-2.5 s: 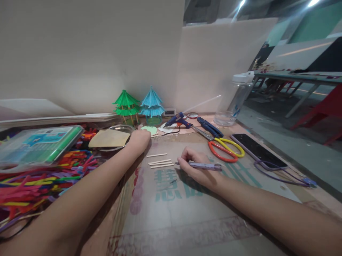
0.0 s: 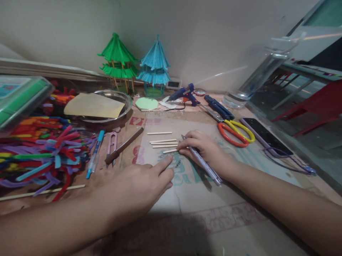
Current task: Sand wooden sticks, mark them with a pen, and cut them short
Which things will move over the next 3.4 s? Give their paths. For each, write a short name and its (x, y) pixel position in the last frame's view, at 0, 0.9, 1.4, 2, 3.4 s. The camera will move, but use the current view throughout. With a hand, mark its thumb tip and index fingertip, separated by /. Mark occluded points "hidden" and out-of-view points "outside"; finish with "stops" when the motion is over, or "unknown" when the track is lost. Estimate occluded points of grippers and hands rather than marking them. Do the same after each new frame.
purple pen: (202, 161) (200, 166) stops
left hand: (160, 180)/(163, 178) (149, 182)/(171, 167) (154, 180)/(170, 168) unknown
right hand: (178, 150)/(177, 151) (178, 152)/(170, 153) (178, 153)/(170, 155) stops

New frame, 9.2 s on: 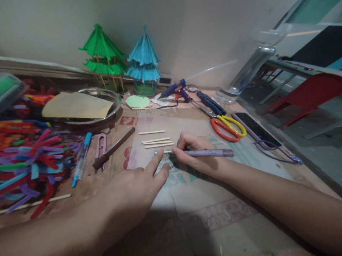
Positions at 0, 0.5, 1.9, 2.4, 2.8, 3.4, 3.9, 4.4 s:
purple pen: (203, 153) (194, 151) (203, 156) (200, 154) (202, 146) (201, 154) (202, 156) (200, 159)
short wooden stick: (165, 151) (159, 152) (151, 131) stops
left hand: (146, 185)/(169, 167) (136, 160)/(154, 155) unknown
right hand: (173, 150)/(183, 153) (171, 148)/(179, 153) (176, 150)/(183, 156) (174, 148)/(180, 154) (182, 131)/(175, 131) (176, 144)/(176, 148) (175, 145)/(175, 150) (173, 149)/(171, 152)

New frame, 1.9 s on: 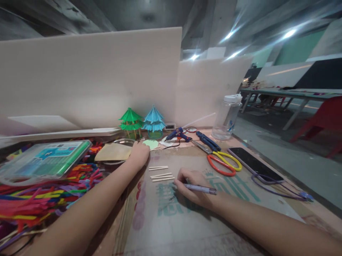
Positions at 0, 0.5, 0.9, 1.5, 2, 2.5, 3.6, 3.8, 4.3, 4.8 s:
purple pen: (196, 188) (194, 186) (195, 179) (196, 186) (197, 188) (195, 190) (191, 192) stops
right hand: (176, 182)/(181, 187) (175, 180)/(179, 186) (180, 167)/(176, 167) (177, 177)/(178, 181) (177, 178)/(178, 183) (175, 182)/(175, 185) (174, 183)/(173, 187) stops

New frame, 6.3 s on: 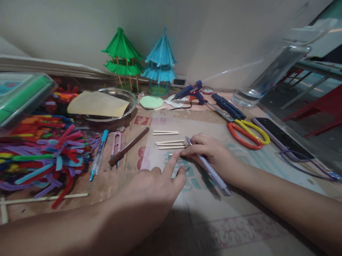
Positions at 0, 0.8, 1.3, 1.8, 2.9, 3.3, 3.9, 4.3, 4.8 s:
purple pen: (208, 167) (230, 163) (226, 159) (226, 160) (225, 160) (225, 160) (227, 159) (225, 159) (224, 159)
left hand: (161, 184)/(176, 172) (153, 185)/(177, 172) (155, 183)/(180, 168) (156, 182)/(180, 170) (154, 184)/(179, 169) (155, 183)/(180, 169) (156, 182)/(182, 168) (161, 184)/(182, 168) (163, 182)/(182, 168)
right hand: (185, 153)/(179, 156) (195, 150)/(197, 151) (192, 152)/(202, 157) stops

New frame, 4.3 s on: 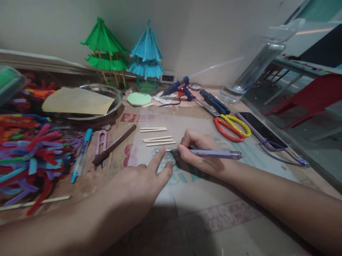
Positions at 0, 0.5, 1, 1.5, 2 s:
purple pen: (208, 153) (207, 153) (207, 153) (206, 153) (199, 150)
left hand: (148, 182)/(170, 165) (150, 180)/(170, 165) (140, 184)/(167, 166) (144, 179)/(168, 167) (135, 167)/(154, 154)

